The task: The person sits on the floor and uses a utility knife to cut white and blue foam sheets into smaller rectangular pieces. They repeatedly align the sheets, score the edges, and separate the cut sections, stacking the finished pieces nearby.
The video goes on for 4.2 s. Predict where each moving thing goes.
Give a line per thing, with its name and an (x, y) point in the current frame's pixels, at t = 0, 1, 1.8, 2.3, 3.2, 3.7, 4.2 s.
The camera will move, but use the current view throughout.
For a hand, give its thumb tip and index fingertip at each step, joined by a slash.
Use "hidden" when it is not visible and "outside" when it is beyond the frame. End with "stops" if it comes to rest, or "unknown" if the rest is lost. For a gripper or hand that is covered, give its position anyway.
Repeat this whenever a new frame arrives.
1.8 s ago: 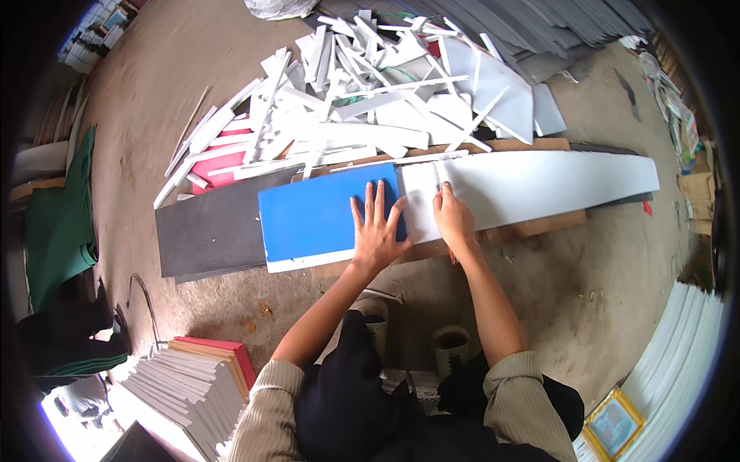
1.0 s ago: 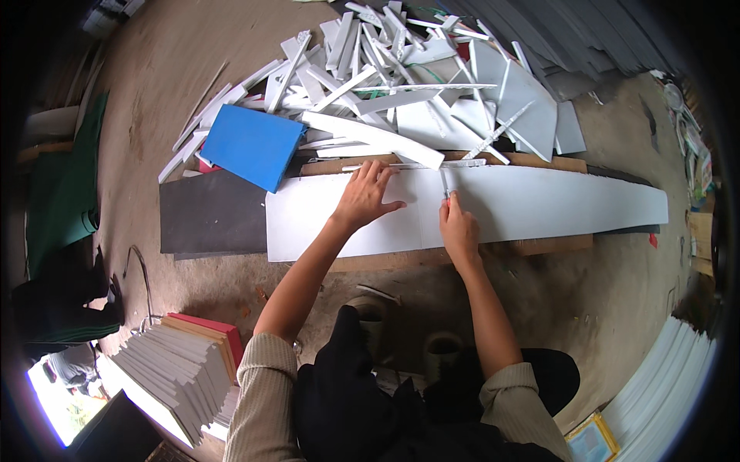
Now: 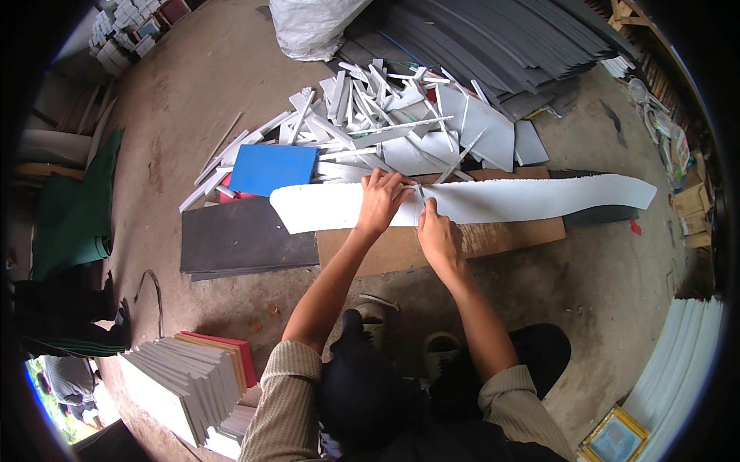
red utility knife: (424, 206) (422, 210) (422, 235) (431, 236) hidden hidden (456, 234)
long white foam sheet: (474, 201) (475, 200) (465, 206) (534, 190) stops
white rectangular foam piece: hidden hidden hidden (339, 213) (309, 235) (341, 220) (357, 234)
left hand: (411, 194)/(407, 184) (412, 199)/(409, 192) (411, 205)/(406, 199) (408, 206)/(404, 198) (280, 197)/(270, 183) (249, 212)/(225, 197) (282, 210)/(270, 204)
right hand: (422, 213)/(429, 206) (418, 216)/(426, 213) (416, 234)/(422, 227) (424, 239)/(431, 233) (372, 180)/(378, 154) (411, 204)/(415, 192) (338, 188)/(344, 174)

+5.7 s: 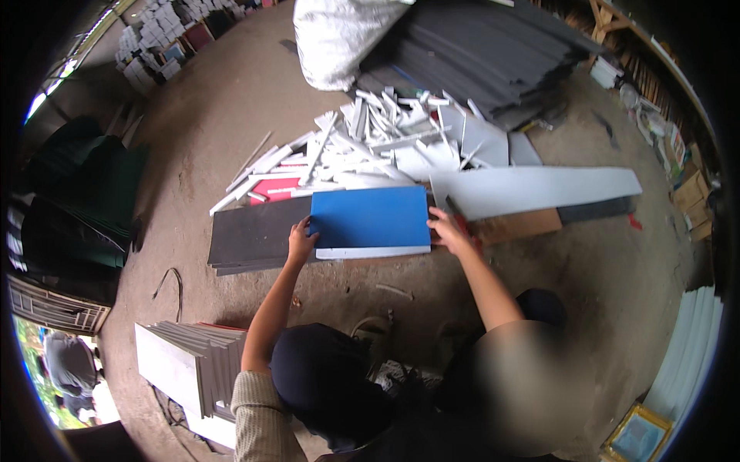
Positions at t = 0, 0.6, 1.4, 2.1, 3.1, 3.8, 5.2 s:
blue rectangular sheet: (370, 218) (371, 227) (376, 227) (379, 230) (379, 230) (375, 231) (356, 210)
white rectangular foam piece: (372, 251) (365, 258) (374, 260) (325, 225) (325, 226) (321, 226) (429, 180)
left hand: (318, 235)/(309, 215) (320, 245)/(313, 229) (330, 249)/(320, 227) (334, 263)/(327, 232) (337, 259)/(327, 235) (334, 241)/(316, 236) (295, 231)/(276, 218)
right hand: (427, 223)/(428, 210) (423, 234)/(427, 226) (428, 239)/(432, 228) (433, 239)/(437, 229) (432, 238)/(436, 231) (431, 241)/(437, 227) (406, 191)/(416, 185)

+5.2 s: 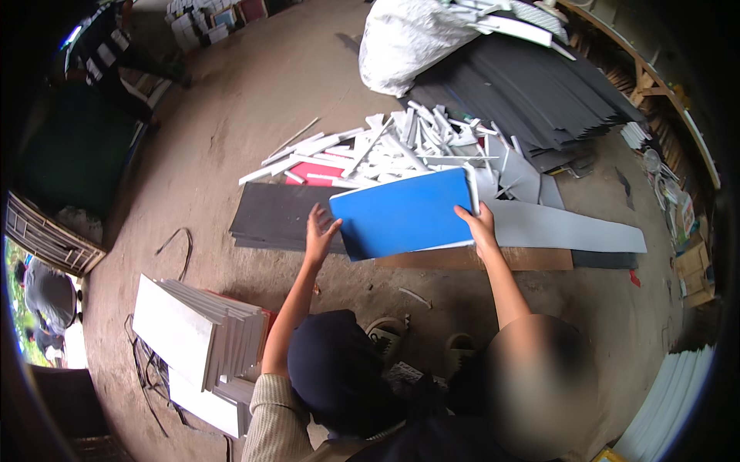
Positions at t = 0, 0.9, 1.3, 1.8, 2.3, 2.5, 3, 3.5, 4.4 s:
blue rectangular sheet: (402, 214) (399, 252) (401, 249) (402, 248) (394, 247) stops
red utility knife: (491, 248) (491, 248) (491, 248) (491, 248) (493, 242) (457, 242) (446, 231) stops
white rectangular foam piece: (473, 202) (424, 274) (424, 274) (453, 237) (445, 255) (429, 274) stops
left hand: (340, 220)/(321, 204) (349, 253)/(346, 236) (367, 234)/(365, 215) (407, 230)/(402, 210) (444, 237)/(435, 219) (443, 234)/(435, 218) stops
right hand: (456, 207)/(462, 204) (439, 249)/(451, 236) (439, 249)/(452, 237) (450, 245)/(464, 232) (488, 247)/(494, 242) (456, 246)/(459, 248) (445, 233)/(449, 233) (448, 300)/(453, 295) (446, 242)/(448, 244)

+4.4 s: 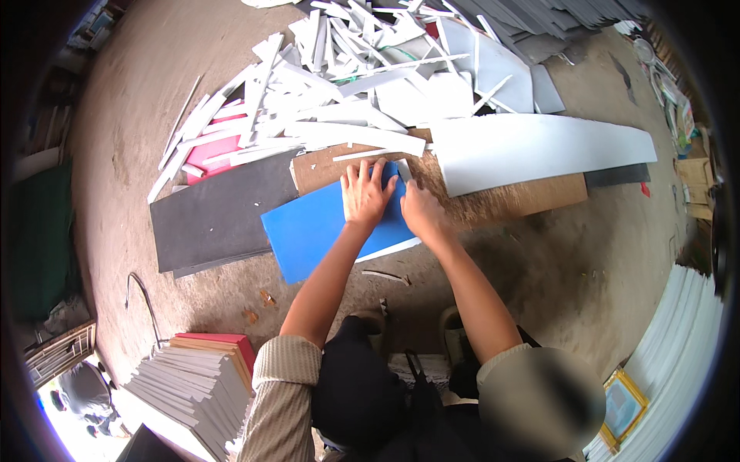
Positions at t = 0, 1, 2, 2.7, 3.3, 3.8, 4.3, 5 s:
blue rectangular sheet: (333, 222) (338, 221) (264, 228) stops
red utility knife: (407, 191) (431, 205) (569, 190) (442, 201) (423, 206) (426, 205) (431, 220) (429, 219)
white rectangular foam piece: (391, 248) (388, 260) (403, 179) (320, 226) (305, 236) (308, 238) (308, 232) (307, 230)
left hand: (395, 179)/(382, 161) (414, 199)/(389, 171) (489, 146)/(494, 103) (401, 186)/(400, 163) (400, 180)/(386, 162) (401, 178)/(386, 163) (404, 188)/(394, 165) (395, 181)/(388, 164)
right hand: (408, 196)/(412, 195) (412, 189)/(423, 182) (555, 135)/(565, 119) (433, 203)/(444, 190) (418, 202)/(426, 192) (416, 204)/(427, 194) (417, 198)/(424, 190) (414, 196)/(420, 193)

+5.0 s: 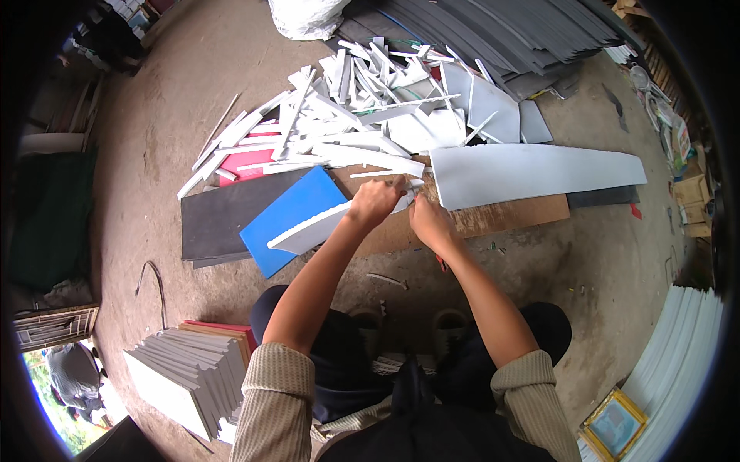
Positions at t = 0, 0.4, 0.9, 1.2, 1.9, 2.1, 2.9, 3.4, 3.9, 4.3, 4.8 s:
blue rectangular sheet: (296, 219) (296, 219) (296, 219) (296, 219) (296, 219) (296, 219) (290, 222) (284, 205) (339, 211) (344, 210) (348, 213)
red utility knife: (425, 223) (430, 231) (429, 245) (430, 253) (462, 198) (468, 183) stops
white rectangular foam piece: (327, 228) (330, 227) (333, 227) (326, 224) (357, 192) (347, 182) (397, 203) (369, 205) (379, 180) (380, 173) (322, 189)
left hand: (401, 194)/(396, 180) (405, 194)/(396, 178) (408, 196)/(402, 181) (398, 188)/(390, 174) (297, 138)/(301, 139) (281, 132)/(286, 136) (297, 213)/(278, 194) (262, 196)/(255, 194) (320, 204)/(306, 198) (329, 226)/(316, 208) (347, 240)/(320, 208)
right hand: (415, 205)/(420, 205) (419, 214)/(421, 215) (416, 228)/(421, 231) (417, 233)/(424, 234) (438, 152)/(445, 150) (387, 160)/(387, 156) (425, 191)/(424, 185) (387, 201)/(391, 194) (379, 209)/(382, 197) (385, 211)/(389, 197) (390, 211)/(394, 197)

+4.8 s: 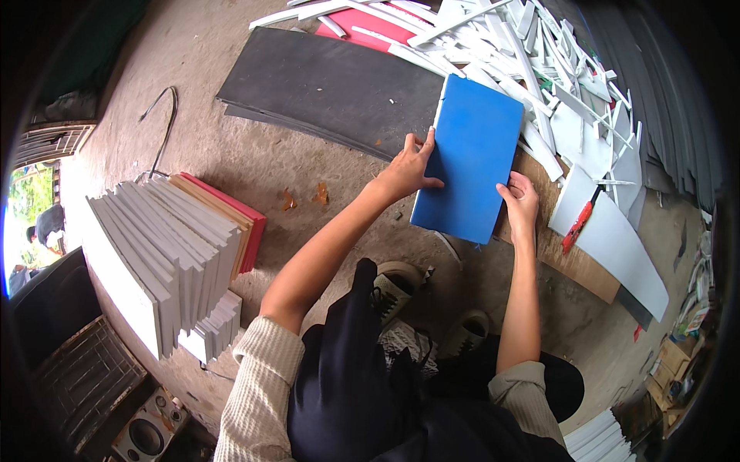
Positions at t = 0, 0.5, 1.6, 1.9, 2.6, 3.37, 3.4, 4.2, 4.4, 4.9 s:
blue rectangular sheet: (468, 159) (468, 158) (444, 147) (445, 148) (448, 150) (458, 152) (458, 152) (447, 151) (450, 153) (451, 156)
red utility knife: (582, 221) (582, 221) (582, 221) (582, 221) (582, 221) (582, 221) (582, 221) (539, 186) (516, 131) (508, 145)
white rectangular foam piece: (441, 110) (439, 105) (483, 160) (482, 160) (481, 159) (488, 163) (488, 163) (488, 161) (489, 175) (489, 188)
left hand: (441, 184)/(431, 130) (436, 186)/(428, 129) (411, 171)/(398, 124) (412, 175)/(399, 125) (415, 181)/(400, 126) (423, 186)/(404, 121) (424, 181)/(407, 115) (458, 189)/(480, 114) (462, 194)/(482, 117) (465, 195)/(485, 120)
right hand: (499, 185)/(509, 173) (494, 183)/(505, 171) (489, 161)/(491, 154) (488, 163)/(490, 155) (487, 161)/(489, 155) (503, 163)/(507, 155) (510, 164)/(515, 156) (529, 172)/(527, 175) (504, 128)/(510, 129) (498, 129)/(503, 131)

